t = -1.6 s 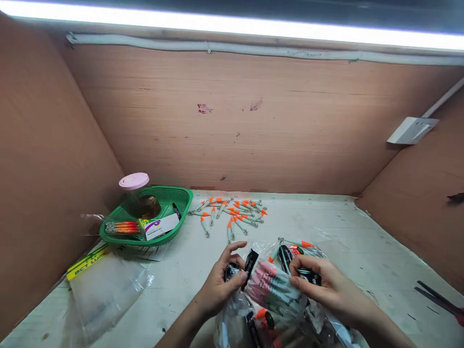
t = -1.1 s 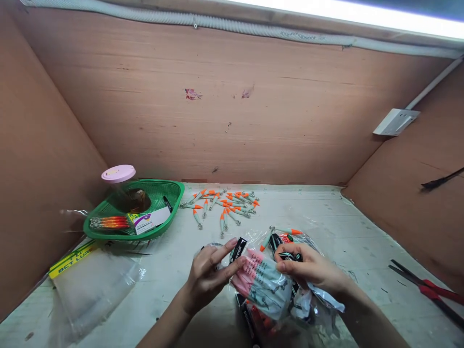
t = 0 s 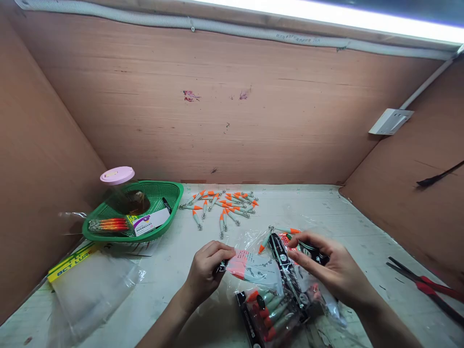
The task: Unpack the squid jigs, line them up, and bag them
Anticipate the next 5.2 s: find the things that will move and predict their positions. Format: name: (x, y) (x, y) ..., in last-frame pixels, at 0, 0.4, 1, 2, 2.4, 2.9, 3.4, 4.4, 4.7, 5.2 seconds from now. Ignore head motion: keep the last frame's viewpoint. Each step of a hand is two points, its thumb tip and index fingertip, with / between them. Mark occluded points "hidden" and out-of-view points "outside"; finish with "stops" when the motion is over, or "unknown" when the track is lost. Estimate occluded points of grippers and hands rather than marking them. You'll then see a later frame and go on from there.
squid jig packet: (254, 268) (251, 266) (256, 263) (199, 181) (222, 192) hidden hidden hidden hidden hidden
squid jig packet: (270, 315) (270, 315) (270, 315) (270, 315) (270, 315) (270, 315) (270, 315) (273, 314) (272, 318) (263, 329)
bunch of empty plastic wrappers: (220, 271) (222, 268) hidden (189, 198) (204, 211) (245, 271) (239, 254) outside outside (208, 299)
bunch of empty plastic wrappers: (323, 295) (328, 270) (307, 284) (351, 275) (404, 299) (360, 276) (313, 223) outside outside outside
left hand: (230, 260)/(237, 258) (229, 261)/(239, 259) (233, 266)/(241, 268) (202, 167)/(200, 170) (215, 183)/(216, 180) (269, 254)/(256, 247) (258, 232)/(253, 231) (253, 316)/(244, 290) (253, 326)/(251, 314) outside
right hand: (288, 251)/(288, 251) (268, 284)/(270, 285) (275, 238)/(279, 251) (331, 230)/(328, 236) (380, 252)/(381, 258) (321, 242)/(318, 245) (282, 223)/(281, 221) (319, 313)/(315, 312) (313, 321)/(309, 317) (310, 312)/(292, 290)

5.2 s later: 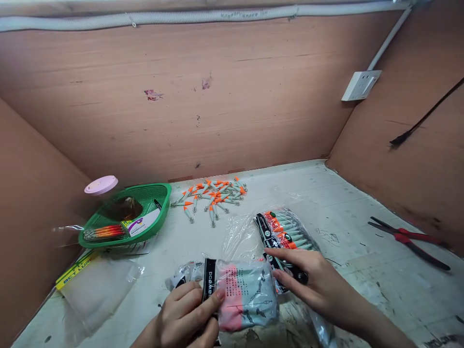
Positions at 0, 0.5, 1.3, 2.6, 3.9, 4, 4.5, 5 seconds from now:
squid jig packet: (241, 294) (237, 280) (196, 215) hidden hidden hidden hidden hidden
squid jig packet: hidden hidden (244, 275) (249, 285) (235, 238) (231, 218) (214, 185) (255, 187)
squid jig packet: hidden hidden hidden hidden (240, 275) (240, 275) (240, 275) (253, 275)
bunch of empty plastic wrappers: (186, 276) (180, 274) (168, 253) (184, 291) (196, 295) (199, 261) (192, 215) (209, 307)
bunch of empty plastic wrappers: (315, 314) (301, 288) (241, 221) (312, 267) (278, 261) (263, 224) (241, 170) (267, 196)
left hand: (209, 317)/(217, 325) (202, 295)/(211, 299) (183, 218)/(180, 220) (210, 256)/(221, 240) (204, 242)/(202, 248) (201, 224)/(199, 228) (197, 186)/(194, 191) (239, 275)/(233, 257)
right hand: (276, 272)/(265, 258) (264, 256)/(270, 257) (213, 199)/(219, 204) (265, 263)/(258, 263) (266, 218)/(264, 221) (249, 193)/(248, 195) (213, 167)/(217, 163) (263, 181)/(262, 181)

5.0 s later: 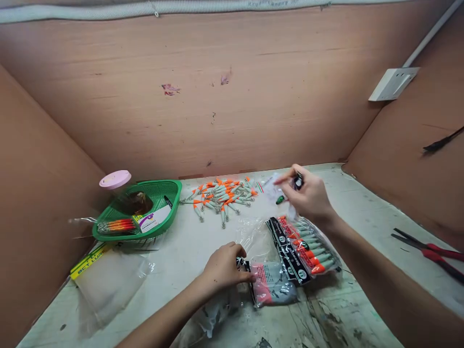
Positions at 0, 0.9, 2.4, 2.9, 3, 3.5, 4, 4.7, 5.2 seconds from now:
squid jig packet: (271, 284) (261, 292) (252, 314) (256, 314) (256, 318) (206, 215) (190, 188) hidden hidden
squid jig packet: (306, 251) (306, 251) (306, 251) (306, 251) (306, 251) (306, 251) (306, 251) (309, 249) (320, 247)
bunch of empty plastic wrappers: (221, 311) (227, 304) (197, 328) (216, 322) (198, 327) (190, 276) (196, 213) (242, 243) (272, 260)
bunch of empty plastic wrappers: (288, 200) (331, 264) (329, 308) (327, 315) (330, 322) (259, 209) (251, 202) (368, 261) (391, 280)
left hand: (252, 280)/(245, 260) (228, 292)/(237, 288) (228, 279)/(223, 279) (225, 297)/(233, 290) (227, 282)/(227, 279) (202, 224)/(205, 234) (191, 181)/(185, 186) (285, 257)/(296, 250) (298, 228)/(300, 233)
right hand: (284, 184)/(283, 184) (283, 280)/(280, 282) (285, 291)/(274, 289) (279, 304)/(277, 305) (285, 309)/(286, 313) (248, 186)/(256, 191) (233, 174)/(239, 180) (315, 236)/(314, 233) (355, 238)/(349, 237)

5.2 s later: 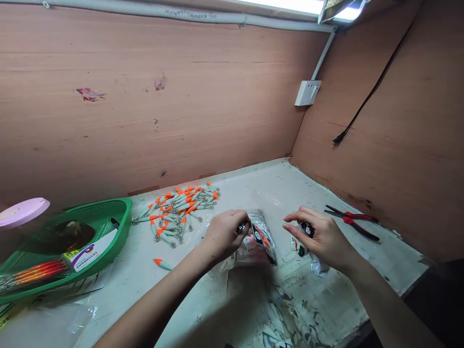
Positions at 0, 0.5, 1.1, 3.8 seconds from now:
squid jig packet: (254, 242) (240, 243) (225, 247) (153, 200)
bunch of empty plastic wrappers: (225, 263) (208, 280) (192, 292) (145, 206)
bunch of empty plastic wrappers: (312, 253) (312, 241) (322, 239) (211, 199)
left hand: (246, 225)/(249, 229) (233, 222)/(230, 219) (220, 231)/(217, 231) (138, 182)/(145, 185)
right hand: (287, 224)/(285, 224) (278, 239)/(275, 244) (290, 237)/(284, 243) (197, 181)/(194, 173)

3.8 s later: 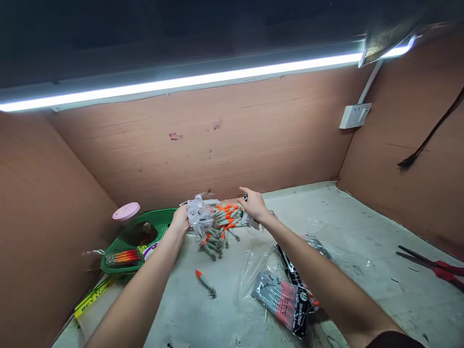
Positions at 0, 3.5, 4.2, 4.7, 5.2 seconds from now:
squid jig packet: (281, 301) (281, 301) (281, 301) (279, 296) (272, 272)

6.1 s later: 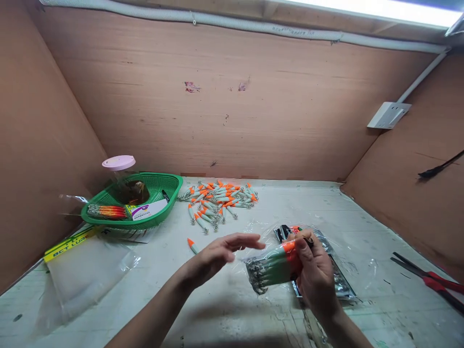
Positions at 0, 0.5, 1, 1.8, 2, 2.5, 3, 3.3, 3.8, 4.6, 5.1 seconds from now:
squid jig packet: (277, 264) (226, 195) (262, 162) (363, 245) (318, 273) (302, 265) (293, 271) (297, 266) (291, 273) (288, 303) (248, 201)
squid jig packet: (336, 281) (336, 281) (336, 281) (292, 257) (247, 253) (265, 277) (265, 284) (261, 286) (262, 303) (251, 297) (219, 200)
left hand: (241, 250)/(255, 241) (206, 208)/(204, 209) (250, 258)/(253, 258) (273, 214)/(274, 217) (263, 213)/(260, 224) (245, 229)/(249, 230) (248, 232)/(252, 235) (248, 238)/(252, 241) (255, 250)/(261, 252) (245, 246)/(249, 250) (219, 204)/(219, 210)
right hand: (298, 237)/(297, 249) (231, 184)/(247, 184) (266, 155)/(270, 154) (349, 245)/(342, 235) (302, 279)/(297, 267) (290, 265)/(281, 254) (288, 271)/(284, 280) (287, 273)/(283, 272) (273, 284)/(281, 293) (280, 306)/(275, 309) (237, 194)/(237, 199)

